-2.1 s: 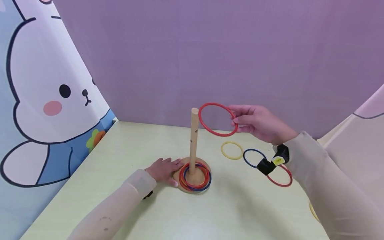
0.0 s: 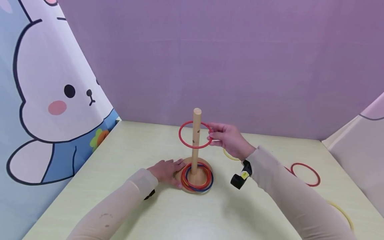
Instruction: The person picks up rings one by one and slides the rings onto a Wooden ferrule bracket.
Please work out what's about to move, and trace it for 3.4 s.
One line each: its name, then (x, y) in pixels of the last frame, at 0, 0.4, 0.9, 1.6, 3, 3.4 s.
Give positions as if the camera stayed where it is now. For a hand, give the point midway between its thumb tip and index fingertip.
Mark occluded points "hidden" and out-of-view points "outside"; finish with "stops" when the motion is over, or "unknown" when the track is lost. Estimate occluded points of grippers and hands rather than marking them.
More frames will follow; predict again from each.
red plastic ring: (196, 135) (196, 140) (195, 151) (195, 166) (198, 174) (198, 175)
right hand: (207, 129) (207, 134) (207, 145) (205, 160) (205, 168) (212, 168)

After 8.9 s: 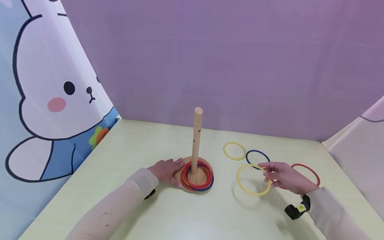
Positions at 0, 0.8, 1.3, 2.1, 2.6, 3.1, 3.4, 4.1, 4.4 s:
yellow plastic ring: (254, 180) (252, 148) (242, 127) (216, 110) (205, 113) (200, 118) (196, 126) (195, 140) (195, 145)
right hand: (260, 170) (261, 138) (253, 118) (230, 103) (219, 107) (213, 111) (209, 118) (207, 133) (206, 138)

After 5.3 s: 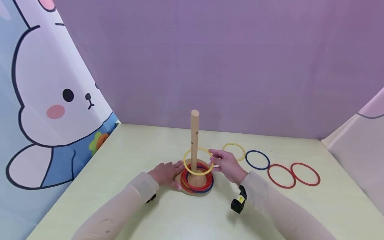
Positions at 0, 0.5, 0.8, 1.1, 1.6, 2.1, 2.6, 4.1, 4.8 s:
yellow plastic ring: (199, 161) (198, 172) (197, 174) (198, 175) (197, 175) (200, 173) stops
red plastic ring: (281, 176) (281, 176) (281, 176) (281, 176) (281, 176) (281, 176) (281, 176) (282, 171) (273, 173)
right hand: (209, 155) (208, 164) (206, 166) (207, 167) (205, 169) (216, 167) (246, 168) (273, 163) (274, 165)

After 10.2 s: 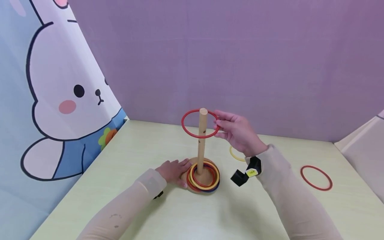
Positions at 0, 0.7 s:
red plastic ring: (200, 123) (203, 131)

